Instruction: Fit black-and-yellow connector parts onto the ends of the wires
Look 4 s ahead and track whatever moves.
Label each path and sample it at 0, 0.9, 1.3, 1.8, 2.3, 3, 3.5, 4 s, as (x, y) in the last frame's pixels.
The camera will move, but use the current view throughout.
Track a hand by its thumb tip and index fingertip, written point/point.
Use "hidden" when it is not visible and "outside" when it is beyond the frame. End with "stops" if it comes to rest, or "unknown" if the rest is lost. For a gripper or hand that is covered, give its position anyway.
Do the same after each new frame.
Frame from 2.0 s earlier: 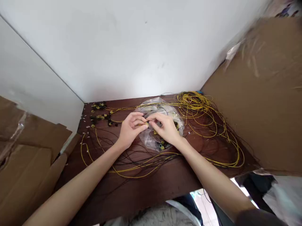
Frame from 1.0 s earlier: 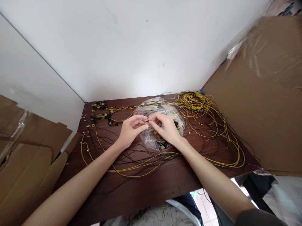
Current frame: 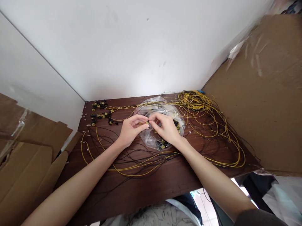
left hand: (150, 126)/(148, 120) (150, 125)/(146, 117) (150, 126)/(145, 114) (150, 126)/(145, 115) (150, 127)/(147, 119) (149, 125)/(146, 120) (149, 124)/(147, 120) (149, 124)/(150, 119)
right hand: (151, 122)/(148, 122) (151, 122)/(148, 122) (151, 122)/(148, 122) (150, 122)/(148, 122) (150, 122)/(148, 123) (150, 122)/(147, 122) (159, 113)/(161, 110) (163, 117)/(168, 115)

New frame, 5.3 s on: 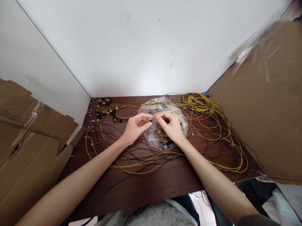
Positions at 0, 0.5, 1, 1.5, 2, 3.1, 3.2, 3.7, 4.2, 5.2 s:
yellow wire with connector: (153, 119) (152, 121) (152, 122) (152, 121) (152, 121) (153, 120) (152, 120) (150, 122) (149, 111) (180, 78)
left hand: (153, 125)/(153, 118) (154, 125)/(153, 116) (154, 126)/(151, 114) (154, 126)/(151, 116) (154, 126)/(152, 120) (154, 123)/(154, 121) (153, 122)/(153, 121) (151, 119)/(151, 123) (138, 104)/(143, 109) (113, 88)/(117, 94)
right hand: (156, 116)/(154, 120) (153, 121)/(152, 123) (153, 121)/(153, 123) (154, 122)/(153, 123) (154, 122)/(152, 122) (152, 120)/(154, 127) (152, 120)/(153, 128) (150, 123)/(149, 128) (157, 114)/(156, 120) unknown

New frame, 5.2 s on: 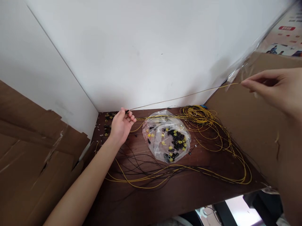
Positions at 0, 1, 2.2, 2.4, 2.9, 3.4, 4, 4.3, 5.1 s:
yellow wire with connector: (182, 97) (143, 112) (141, 112) (142, 112) (142, 113) (143, 114) (144, 118) (143, 129) (126, 121)
left hand: (124, 106)/(127, 112) (129, 106)/(130, 112) (126, 104)/(129, 110) (129, 106)/(131, 111) (130, 107)/(132, 112) (131, 107)/(132, 113) (134, 114)/(134, 117) (137, 131)/(136, 130) (117, 123)/(119, 121)

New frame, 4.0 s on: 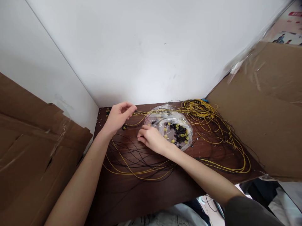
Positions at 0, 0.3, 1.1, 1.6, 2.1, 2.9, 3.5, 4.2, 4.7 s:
yellow wire with connector: (147, 112) (146, 123) (127, 115) hidden hidden hidden hidden hidden hidden
bundle of yellow and black wires with connectors: (144, 114) (144, 114) (144, 114) (134, 116) (135, 106) (144, 106) (151, 107) (157, 107) (166, 94)
left hand: (137, 107)/(136, 111) (139, 125)/(139, 124) (119, 118)/(120, 116) (130, 119)/(130, 114) (130, 111)/(130, 113) (140, 113)/(135, 124) (146, 116)/(142, 126) (146, 120)/(143, 129) (126, 99)/(122, 110)
right hand: (140, 137)/(140, 139) (160, 134)/(158, 134) (137, 123)/(137, 115) (135, 117)/(135, 116) (136, 105)/(137, 106) (146, 102)/(147, 105) (154, 104)/(156, 107) (165, 102)/(166, 105) unknown

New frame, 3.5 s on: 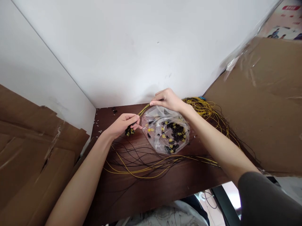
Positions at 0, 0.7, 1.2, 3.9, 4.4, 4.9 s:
bundle of yellow and black wires with connectors: (145, 107) (151, 107) (160, 93) (146, 116) stops
left hand: (141, 116)/(137, 126) (141, 120)/(139, 129) (120, 100)/(117, 111) (129, 156)/(132, 155) (111, 147)/(117, 144) (113, 146)/(115, 146)
right hand: (149, 104)/(151, 107) (159, 101)/(161, 104) unknown

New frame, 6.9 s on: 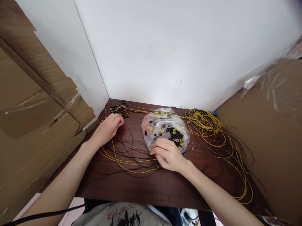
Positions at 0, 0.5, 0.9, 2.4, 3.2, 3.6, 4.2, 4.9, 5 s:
thin black wire: (131, 136) (142, 136) (145, 131) (156, 139) (149, 142) (152, 142) (156, 139) (152, 133) (151, 132)
small black-and-yellow connector: hidden hidden hidden (174, 124) (158, 144) (156, 141) (155, 138) (154, 141) (153, 142)
left hand: (122, 123)/(123, 126) (135, 136)/(141, 136) (139, 134)/(144, 130) (157, 142)/(156, 147) (156, 141)/(156, 139) (155, 140)/(154, 135) (157, 143)/(154, 139) (155, 136)/(153, 139) (153, 133)/(152, 135)
right hand: (157, 151)/(151, 156) (150, 150)/(141, 141) (153, 146)/(143, 137) (177, 125)/(177, 121) (162, 142)/(158, 146) (154, 144)/(153, 146) (155, 140)/(155, 142) (155, 143)/(155, 147) (153, 145)/(155, 148)

